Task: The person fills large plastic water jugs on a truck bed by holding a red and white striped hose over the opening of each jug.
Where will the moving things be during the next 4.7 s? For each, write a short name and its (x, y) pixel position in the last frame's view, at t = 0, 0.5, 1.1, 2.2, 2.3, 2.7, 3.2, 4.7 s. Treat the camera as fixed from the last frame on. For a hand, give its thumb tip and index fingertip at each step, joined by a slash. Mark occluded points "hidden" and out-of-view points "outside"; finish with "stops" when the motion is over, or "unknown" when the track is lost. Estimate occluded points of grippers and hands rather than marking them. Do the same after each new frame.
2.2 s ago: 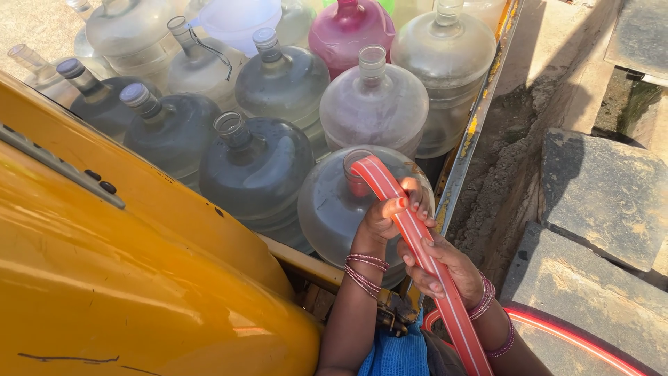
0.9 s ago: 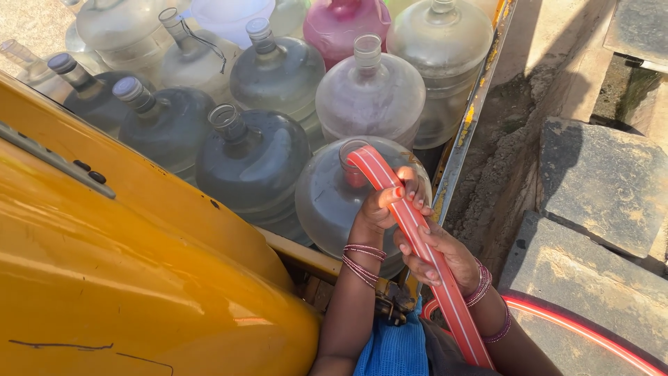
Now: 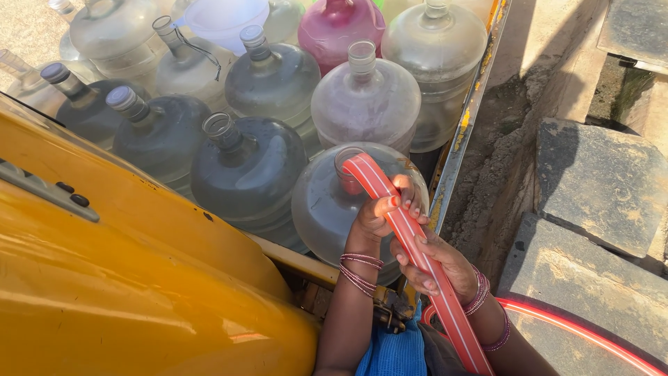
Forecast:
red and white striped hose: (413, 240) (414, 235) (413, 231) (409, 227) stops

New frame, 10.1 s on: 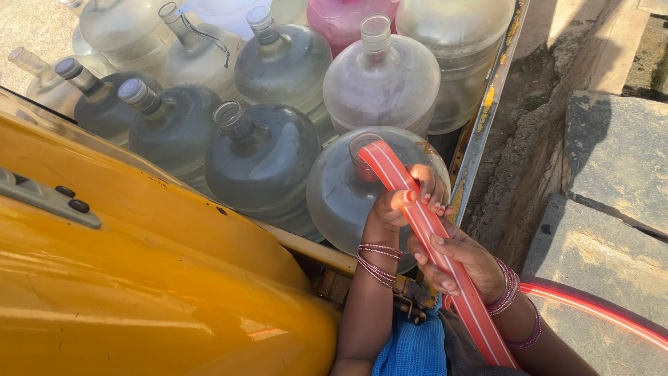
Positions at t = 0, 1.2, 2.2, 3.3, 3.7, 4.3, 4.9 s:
right hand: (439, 235)/(409, 215) (442, 233)/(412, 210) (442, 232)/(413, 211) (455, 207)/(410, 212) stops

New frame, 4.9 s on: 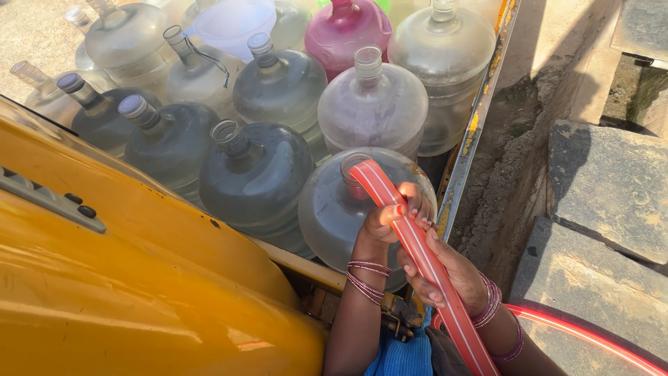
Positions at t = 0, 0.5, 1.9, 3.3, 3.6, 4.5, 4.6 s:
red and white striped hose: (415, 243) (415, 248) (414, 247) (407, 267) (405, 280) (400, 275) (399, 275)
left hand: (398, 209)/(408, 212) (396, 208)/(406, 211) (394, 210)/(403, 211) (377, 205)/(396, 210) (378, 214)/(393, 219) (385, 215)/(397, 223) (386, 213)/(397, 221)
right hand: (438, 228)/(398, 231) (435, 226)/(397, 231) (429, 229)/(401, 247) (419, 237)/(391, 236) (420, 244)/(387, 240) stops

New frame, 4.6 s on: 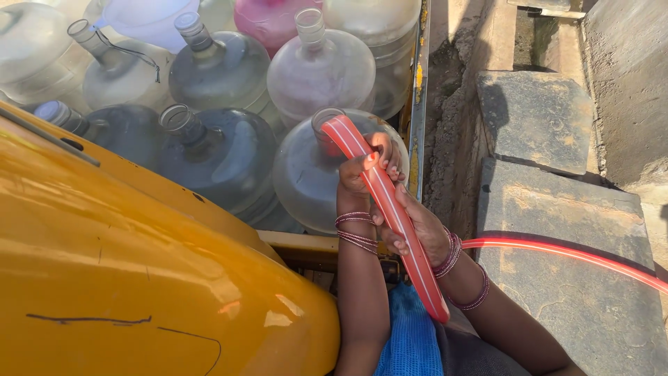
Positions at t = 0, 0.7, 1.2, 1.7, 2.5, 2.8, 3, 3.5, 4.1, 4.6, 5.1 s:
left hand: (371, 156)/(382, 164) (375, 155)/(380, 162) (377, 155)/(381, 163) (374, 155)/(379, 164) (379, 156)/(381, 167) (381, 155)/(380, 163) (383, 154)/(380, 163) (384, 154)/(382, 161) stops
right hand: (407, 183)/(373, 186) (405, 183)/(374, 184) (405, 184)/(373, 184) (405, 182)/(372, 188) (405, 181)/(372, 200) (403, 180)/(370, 199) (405, 180)/(371, 201) (402, 181)/(369, 202) (402, 180)/(374, 206) (407, 179)/(372, 198) (405, 182)/(373, 203)

